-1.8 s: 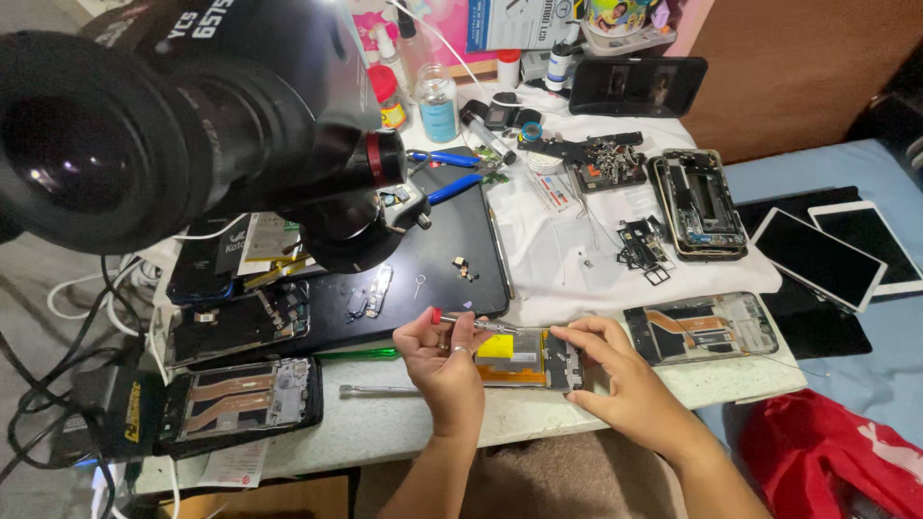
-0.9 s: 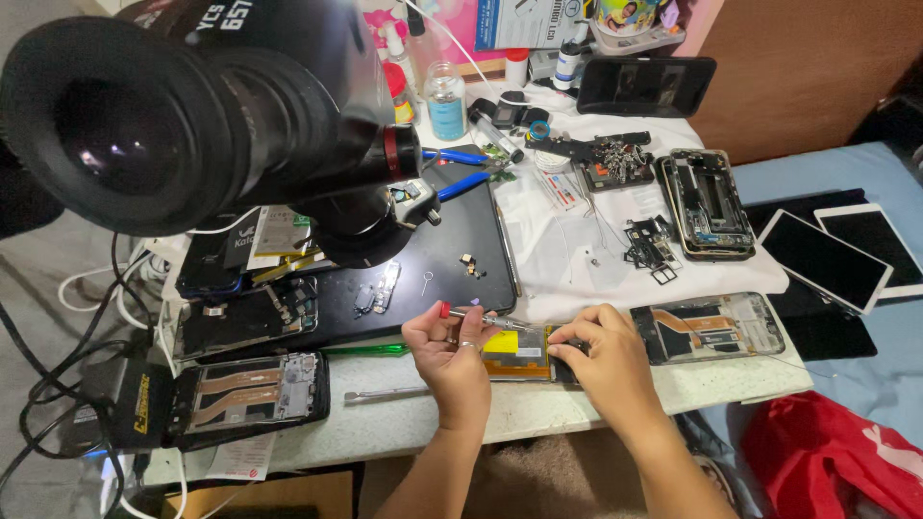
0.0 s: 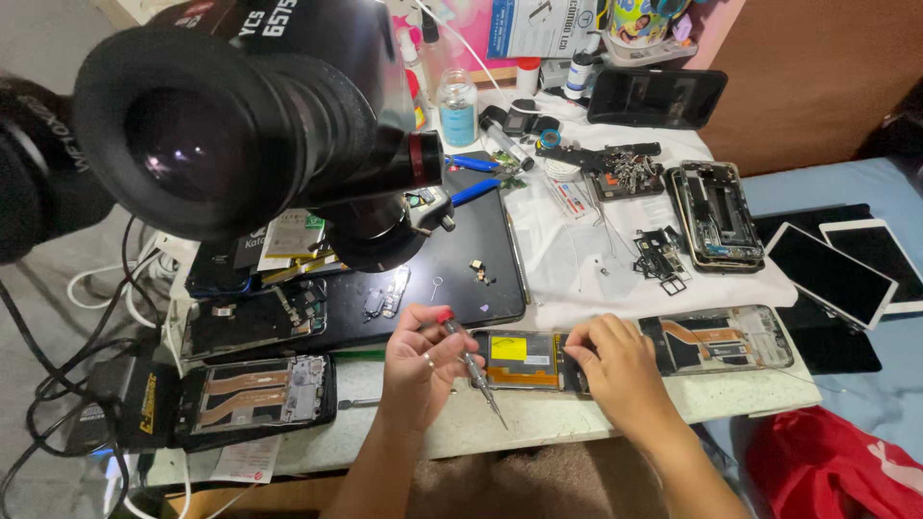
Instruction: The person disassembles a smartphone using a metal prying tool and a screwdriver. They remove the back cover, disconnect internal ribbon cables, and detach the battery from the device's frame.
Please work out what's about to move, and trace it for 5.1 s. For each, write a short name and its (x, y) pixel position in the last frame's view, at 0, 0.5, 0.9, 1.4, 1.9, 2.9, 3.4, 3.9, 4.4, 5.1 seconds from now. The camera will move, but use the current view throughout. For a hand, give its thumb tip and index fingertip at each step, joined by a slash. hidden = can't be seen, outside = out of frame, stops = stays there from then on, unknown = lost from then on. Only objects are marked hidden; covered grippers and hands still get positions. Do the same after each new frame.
silver screwdriver with red cap: (473, 366) (441, 378) (443, 366) (486, 357) (496, 360) (486, 356) (510, 382) (511, 370) (517, 390) (503, 379)
left hand: (454, 338)/(446, 315) (422, 360)/(408, 338) (425, 359)/(407, 333) (466, 358)/(451, 344) (480, 356)/(471, 340) (467, 350)/(460, 337) (509, 383)/(498, 368) (494, 360)/(487, 355) (516, 394)/(501, 393) (486, 373)/(475, 369)
right hand: (572, 350)/(577, 345) (556, 297)/(553, 291) (567, 400)/(579, 326) (560, 407)/(582, 335) (561, 406)/(564, 349) (567, 395)/(566, 360) (576, 394)/(575, 377) stops

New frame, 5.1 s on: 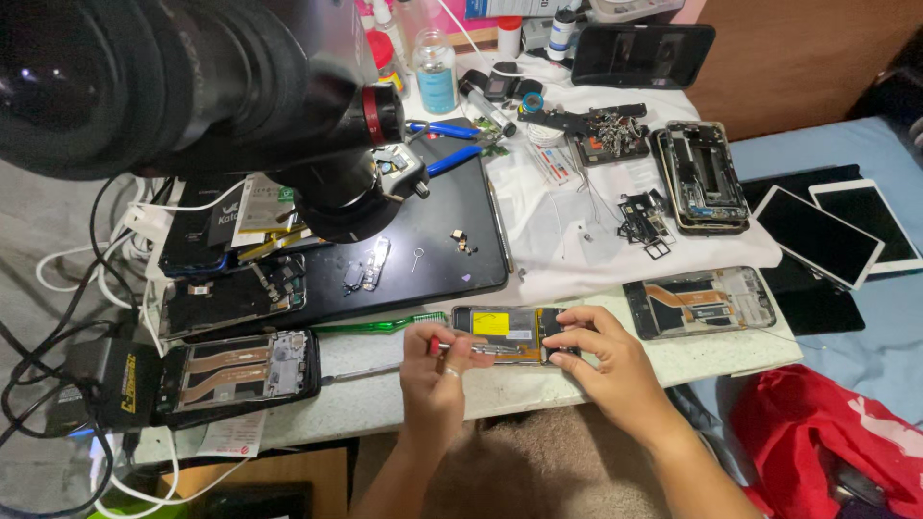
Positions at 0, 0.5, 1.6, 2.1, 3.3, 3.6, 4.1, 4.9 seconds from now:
silver screwdriver with red cap: (480, 349) (502, 382) (473, 349) (463, 341) (504, 332) (526, 347) (561, 419) (540, 414)
left hand: (463, 344)/(452, 340) (503, 388)/(487, 394) (453, 337)/(443, 339) (443, 337)/(433, 326) (521, 311)/(507, 289) (539, 339)/(522, 312) (563, 427)/(567, 395) (530, 406)/(549, 392)
right hand: (555, 362)/(549, 345) (557, 361)/(551, 343) (550, 354)/(551, 342) (556, 391)/(544, 382) (573, 378)/(552, 368) (571, 376)/(552, 365) (575, 373)/(556, 363) (565, 359)/(556, 333)

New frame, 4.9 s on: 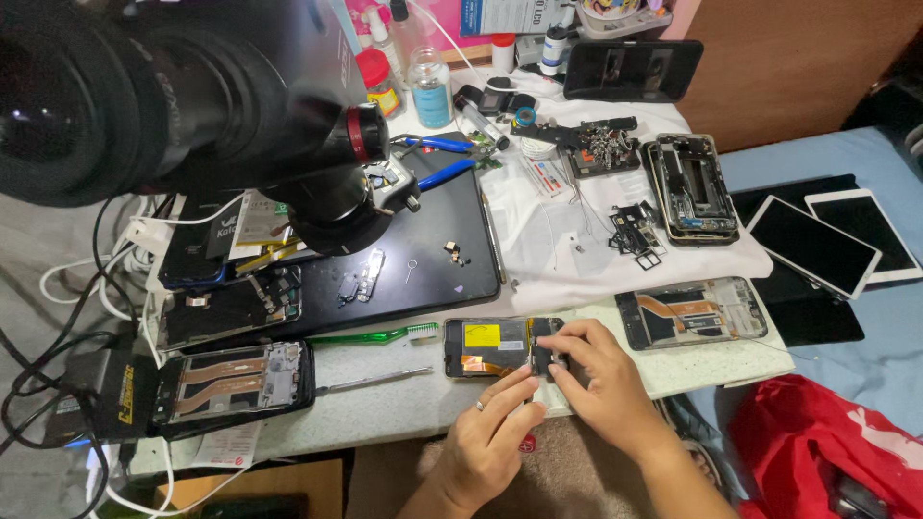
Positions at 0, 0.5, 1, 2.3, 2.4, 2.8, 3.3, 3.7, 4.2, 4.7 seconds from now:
silver screwdriver with red cap: (528, 424) (510, 393) (532, 403) (511, 392) (508, 390) (530, 406) (507, 372) (456, 351) (531, 329) (503, 337)
left hand: (518, 416)/(536, 402) (503, 389)/(520, 374) (527, 395)/(539, 378) (502, 386)/(522, 373) (508, 382)/(519, 370) (525, 397)/(538, 379) (501, 364)/(517, 350) (455, 352)/(459, 344) (537, 353)/(513, 341) (523, 345)/(514, 339)
right hand: (555, 370)/(545, 344) (555, 374)/(532, 345) (557, 371)/(536, 342) (553, 370)/(530, 341) (553, 370)/(530, 341) (555, 370)/(532, 341) (551, 373)/(532, 340) (551, 372)/(534, 337) (548, 376)/(543, 310) (546, 376)/(545, 319)

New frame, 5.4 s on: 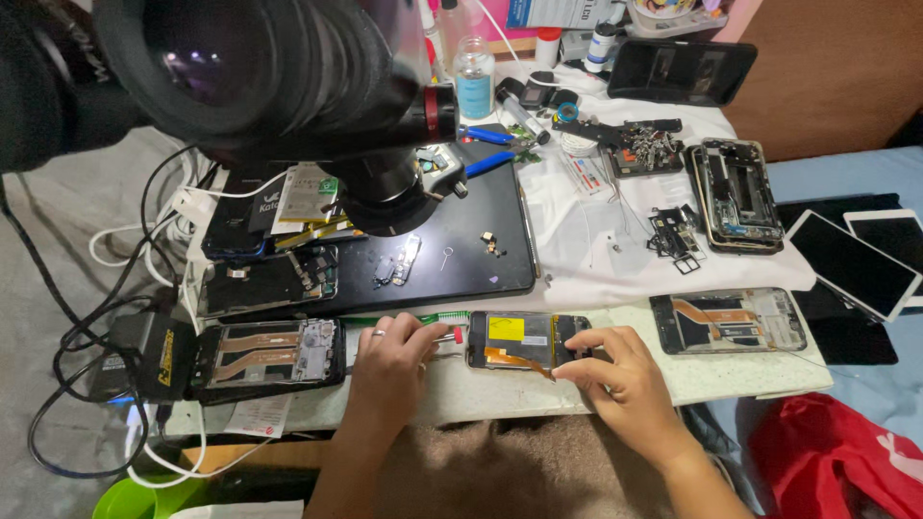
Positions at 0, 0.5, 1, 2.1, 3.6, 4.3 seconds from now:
thin metal prying tool: (433, 358) (433, 358) (420, 369) (536, 364) (527, 396) (581, 386)
left hand: (430, 349)/(444, 328) (428, 355)/(431, 342) (405, 378)/(411, 362) (532, 363)/(520, 353) (531, 398)/(519, 391) (572, 425)/(567, 414)
right hand: (570, 379)/(561, 371) (572, 379)/(564, 369) (575, 380)/(568, 372) (566, 386)/(585, 325) (571, 384)/(594, 330) (574, 386)/(596, 333)

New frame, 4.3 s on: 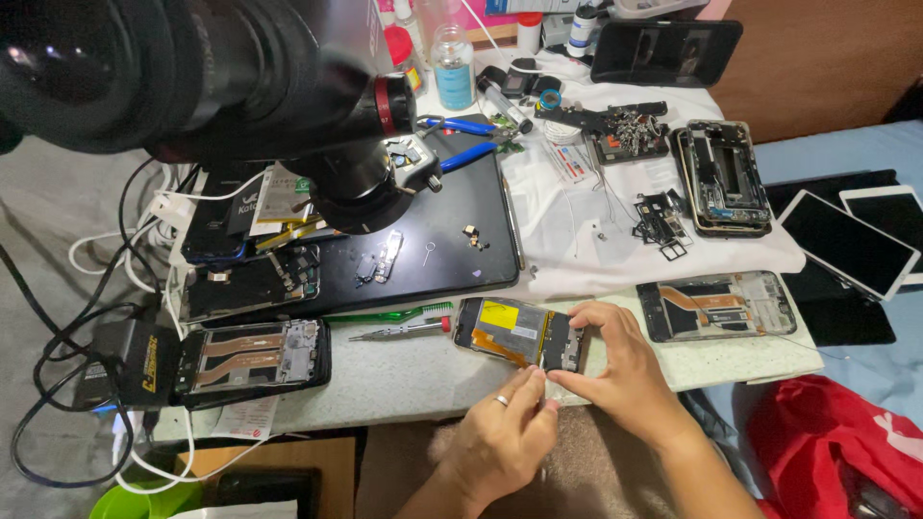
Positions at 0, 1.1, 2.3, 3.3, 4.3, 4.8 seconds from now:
thin metal prying tool: (538, 378) (479, 348) (485, 342) (540, 355) stops
left hand: (552, 415)/(546, 404) (494, 341)/(484, 341) (493, 334)/(485, 334) (530, 376)/(531, 355) stops
right hand: (556, 375)/(576, 321) (554, 379)/(575, 324) (557, 379)/(581, 321) (572, 329)/(553, 296) (569, 318)/(547, 296) (572, 319)/(548, 298)

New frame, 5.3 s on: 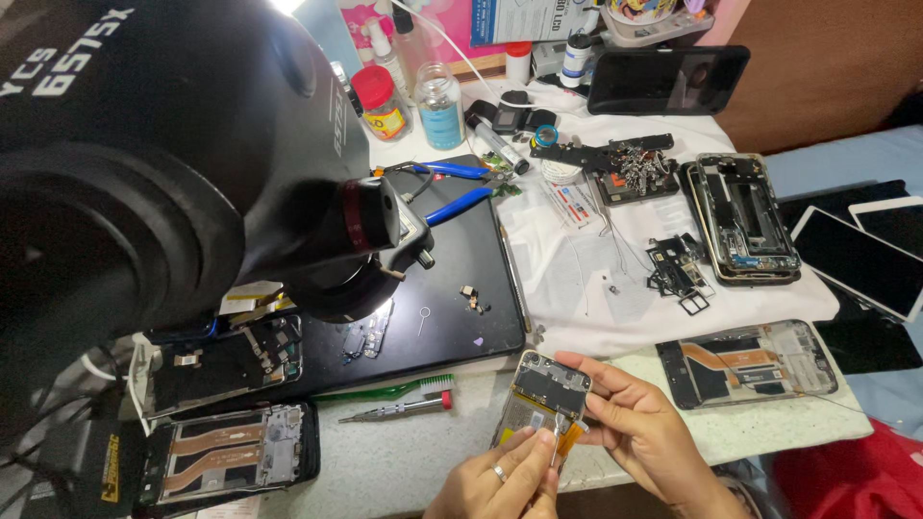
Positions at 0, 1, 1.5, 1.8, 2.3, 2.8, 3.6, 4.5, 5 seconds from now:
opened smartphone with yellow battery label: (541, 411) (534, 402) (538, 411) (539, 417) (548, 423) (591, 454) (590, 463) stops
silver screwdriver with red cap: (399, 408) (399, 408) (399, 408) (399, 408) (412, 406) (412, 408) (511, 393) (531, 396) (549, 376)
thin metal prying tool: (557, 435) (546, 432) (439, 449) (436, 439) (430, 422) stops
left hand: (549, 465)/(540, 440) (543, 467)/(535, 463) (421, 456)/(423, 426) (421, 442)/(425, 416) (396, 429)/(403, 397) (402, 418)/(403, 399) (518, 403)/(491, 390) (544, 407)/(537, 391) (556, 384)/(561, 356)
right hand: (588, 395)/(559, 360) (574, 406)/(563, 345) (580, 404)/(570, 340) (581, 407)/(571, 342) (574, 412)/(574, 342) (595, 417)/(586, 365) (593, 429)/(603, 376) stops

